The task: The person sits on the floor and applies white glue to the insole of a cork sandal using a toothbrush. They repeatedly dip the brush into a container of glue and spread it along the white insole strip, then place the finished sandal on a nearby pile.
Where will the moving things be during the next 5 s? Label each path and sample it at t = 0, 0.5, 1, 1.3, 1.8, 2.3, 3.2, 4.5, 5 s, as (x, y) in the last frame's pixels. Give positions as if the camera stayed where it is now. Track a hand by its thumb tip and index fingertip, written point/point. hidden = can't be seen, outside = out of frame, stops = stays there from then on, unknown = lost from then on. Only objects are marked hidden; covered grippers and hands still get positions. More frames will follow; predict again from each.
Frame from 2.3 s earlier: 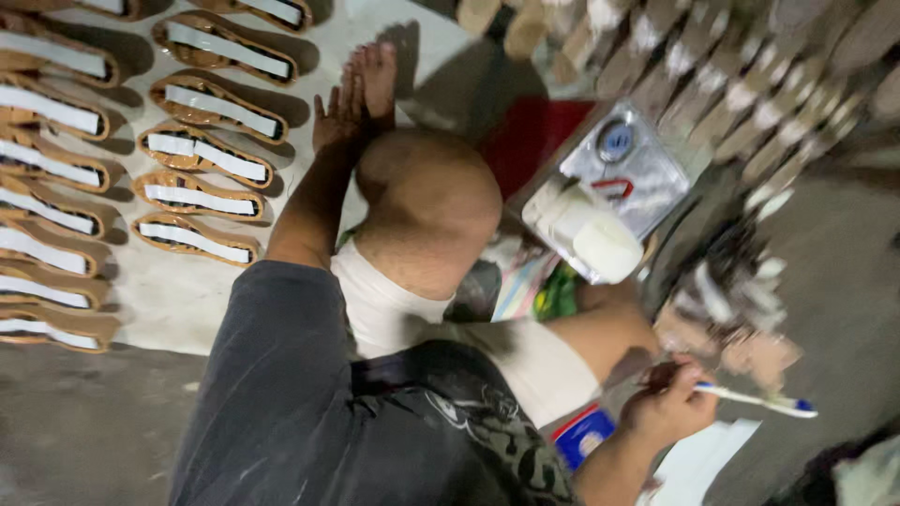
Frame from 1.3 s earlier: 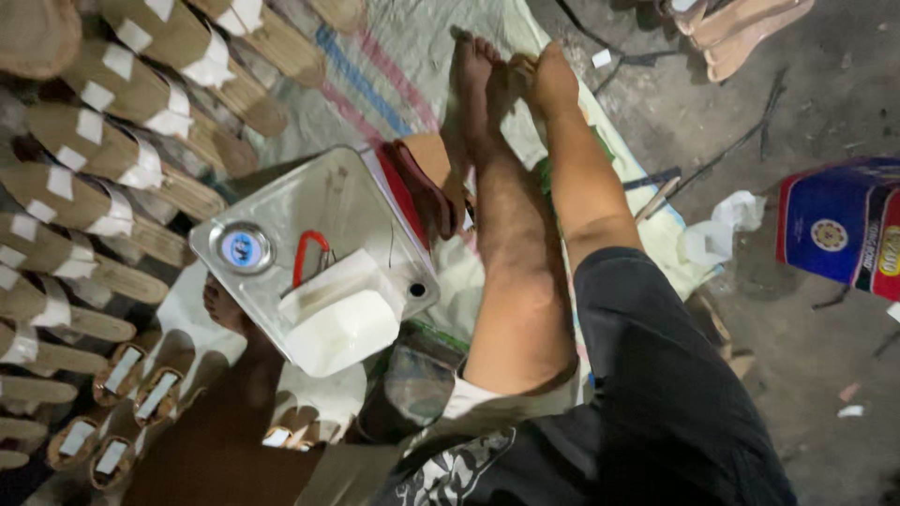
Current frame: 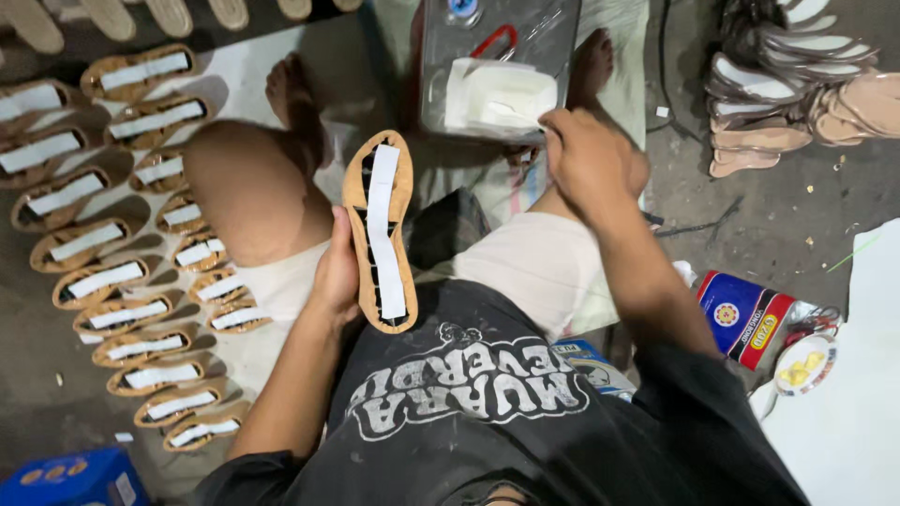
white and blue toothbrush: hidden (570, 143) (495, 204) (492, 207) (497, 217) (497, 244) (489, 218) (495, 247) (489, 258)
cork wedge sandal sole with white strip: (380, 232) (392, 221) (453, 241) (446, 245) (439, 243) (435, 239) (429, 223) (415, 188) (413, 198)
left hand: (336, 210)/(391, 215) (345, 201)/(402, 202) (401, 218)/(445, 198) (400, 223)/(440, 197) (396, 223)/(433, 188) (394, 227)/(422, 181) (369, 204)/(422, 188) (377, 209)/(392, 165) (379, 215)/(391, 167)
right hand: (550, 134)/(547, 120) (584, 148)/(582, 136) (509, 211)/(509, 193) (504, 208)/(503, 198) (510, 211)/(507, 202) (509, 231)/(503, 225) (505, 214)/(500, 202) (508, 251)/(503, 238) (496, 254)/(498, 245)

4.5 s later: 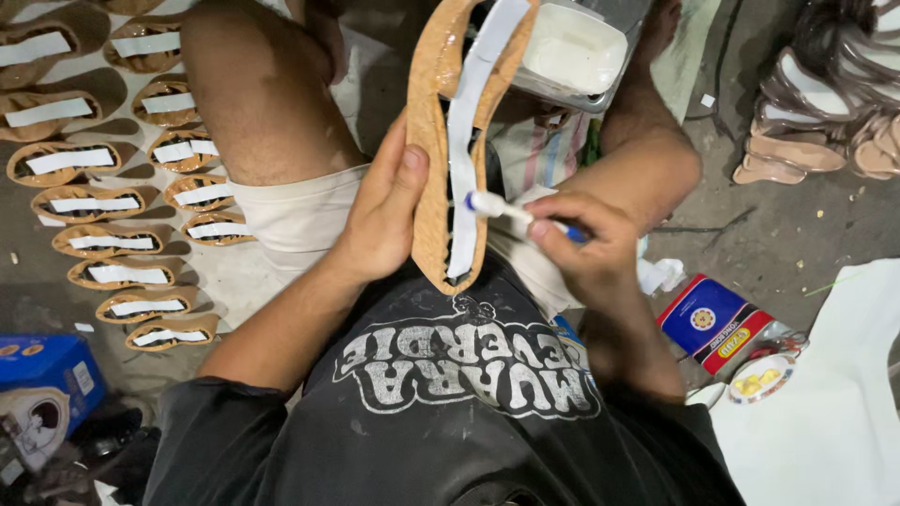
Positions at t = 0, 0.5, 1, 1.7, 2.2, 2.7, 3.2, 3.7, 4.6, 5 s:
white and blue toothbrush: (527, 218) (523, 231) (516, 264) (570, 242) (611, 79) (518, 226) (532, 206) (526, 212) (617, 57) (676, 102)
cork wedge sandal sole with white strip: (460, 134) (460, 146) (448, 142) (451, 132) (415, 102) (464, 115) (476, 138) (492, 150) (390, 77) (367, 79)
left hand: (414, 151)/(435, 99) (421, 160)/(439, 101) (408, 151)/(426, 94) (409, 133)/(429, 104) (364, 121)/(398, 94) (406, 128)/(441, 82) (423, 138)/(464, 102) (432, 140)/(485, 124) (393, 149)/(375, 50) (284, 16)/(357, 5)
right hand: (540, 226)/(538, 210) (531, 229)/(538, 220) (531, 249)/(530, 243) (582, 224)/(585, 213) (615, 88)/(619, 72) (535, 226)/(535, 211) (544, 207)/(545, 200) (542, 211)/(543, 200) (622, 68)/(630, 56) (669, 119)/(679, 95)

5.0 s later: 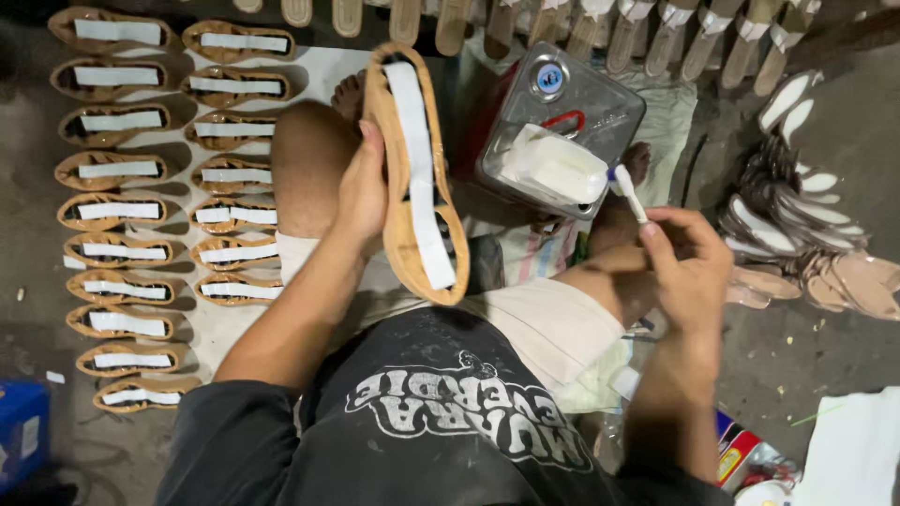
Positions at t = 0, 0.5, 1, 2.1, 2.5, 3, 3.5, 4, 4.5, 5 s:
white and blue toothbrush: (641, 216) (546, 216) (570, 201) (540, 253) (510, 267) (589, 192) (550, 249) (547, 242) (527, 268) (521, 285)
cork wedge sandal sole with white strip: (415, 176) (475, 244) (482, 254) (479, 252) (448, 228) (445, 210) (498, 224) (504, 219) (500, 211) (496, 207)
left hand: (368, 128)/(415, 128) (439, 226)/(460, 155) (449, 226)/(475, 161) (440, 190)/(484, 175) (406, 167)/(454, 173) (416, 203)/(461, 212) (469, 221)/(474, 176) (473, 227)/(470, 173) (470, 221)/(460, 167) (467, 218)/(455, 162)
right hand: (637, 227)/(643, 212) (549, 231)/(557, 213) (577, 211)/(589, 198) (561, 248)/(561, 234) (538, 258)/(533, 251) (591, 198)/(593, 187) (562, 254)/(566, 242) (549, 247)/(558, 237) (530, 271)/(537, 264) (527, 281)/(532, 275)

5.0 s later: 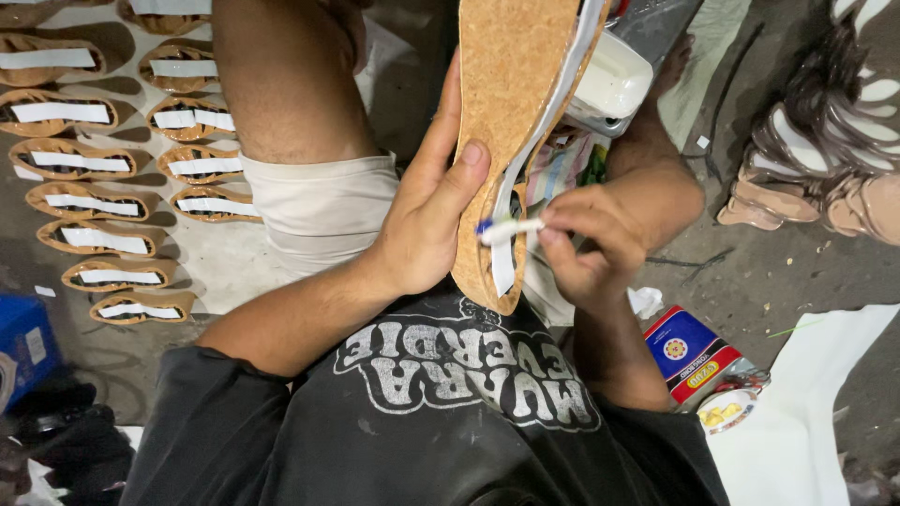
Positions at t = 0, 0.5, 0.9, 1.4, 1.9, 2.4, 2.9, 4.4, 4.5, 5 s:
white and blue toothbrush: (540, 225) (564, 197) (619, 168) (643, 114) (523, 227) (540, 214) (527, 229) (723, 195) (756, 174) (810, 49)
cork wedge sandal sole with white strip: (520, 129) (532, 132) (459, 102) (469, 86) (523, 110) (545, 130) (540, 131) (501, 72) (488, 67) (544, 122)
left hand: (481, 146)/(465, 56) (489, 152)/(477, 72) (409, 83)/(463, 80) (389, 89)/(471, 93) (443, 119)/(489, 73) (455, 133)/(505, 95) (450, 124)/(504, 93) (479, 138)/(502, 69) (512, 170)/(512, 80) (428, 231)/(451, 129)
right hand: (547, 220)/(554, 214) (571, 204)/(574, 191) (624, 187)/(626, 172) (651, 131)/(656, 120) (544, 228)/(545, 214) (548, 220)/(551, 208) (542, 231)/(542, 221) (574, 267)/(637, 161) (587, 250)/(648, 139) (719, 142)/(704, 40)

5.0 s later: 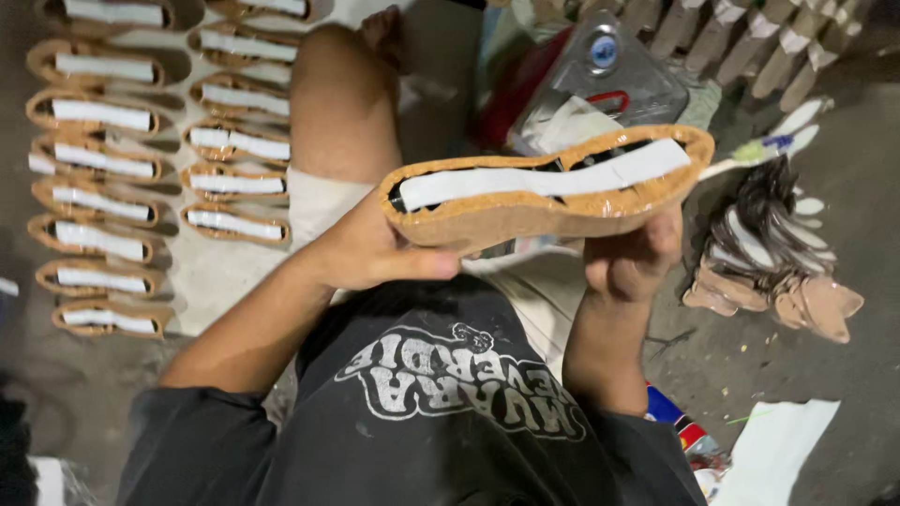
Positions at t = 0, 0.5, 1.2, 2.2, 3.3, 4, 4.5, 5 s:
white and blue toothbrush: (720, 167) (591, 193) (639, 190) (630, 176) (493, 187) (506, 185) (510, 181) (514, 171)
cork wedge sandal sole with white strip: (541, 190) (255, 166) (454, 195) (465, 143) (383, 76) (361, 62) (414, 68) (421, 48)
left hand: (444, 260)/(471, 184) (263, 212)/(289, 190) (414, 300)/(418, 251) (451, 240)/(445, 199) (391, 196)/(367, 149) (368, 167)/(357, 111) (407, 206)/(373, 163) (414, 211)/(357, 160)
right hand: (665, 221)/(652, 153) (566, 162)/(580, 168) (510, 203)/(570, 180) (562, 219)/(584, 174) (479, 226)/(498, 200) (492, 213)/(509, 201) stops

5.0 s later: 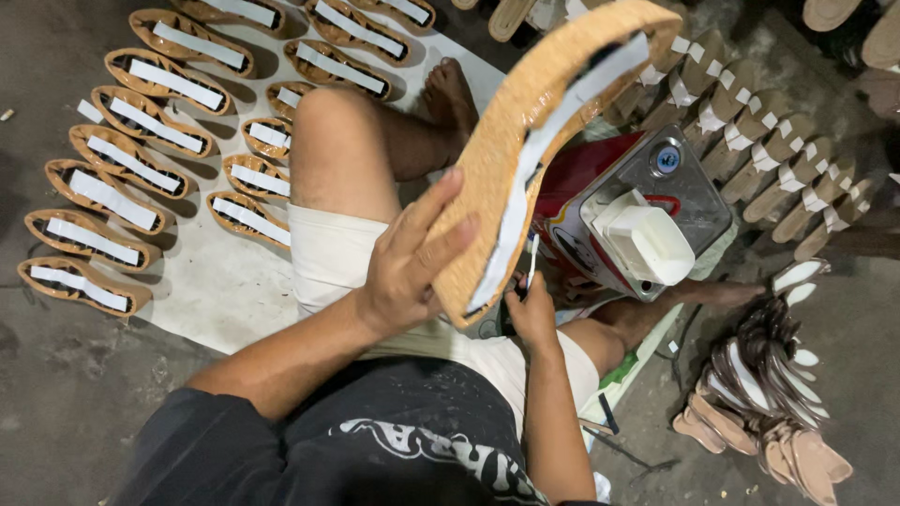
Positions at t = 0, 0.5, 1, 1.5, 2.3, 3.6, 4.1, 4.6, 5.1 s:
white and blue toothbrush: (532, 264) (533, 269) (542, 275) (544, 279) (632, 407) (711, 385) (705, 360) (700, 346) (696, 332)
cork wedge sandal sole with white strip: (534, 152) (207, 200) (241, 266) (250, 224) stops
cork wedge sandal sole with white strip: hidden hidden hidden hidden hidden (710, 336) (636, 232) (536, 325) (564, 291)
left hand: (479, 274)/(465, 219) (220, 222)/(218, 216) (266, 282)/(247, 289) (274, 261)/(258, 271) (516, 333)/(524, 312) (606, 357)/(626, 281) (610, 251)/(621, 190) (522, 289)/(536, 316) (549, 258)/(562, 276)
right hand: (505, 293)/(522, 290) (511, 276)/(527, 275) (513, 277)/(523, 279) (516, 285)/(531, 290) (609, 370)/(617, 385) (684, 345)/(697, 357) (712, 368)/(687, 345) (690, 282)/(692, 270) (701, 342)/(704, 337)

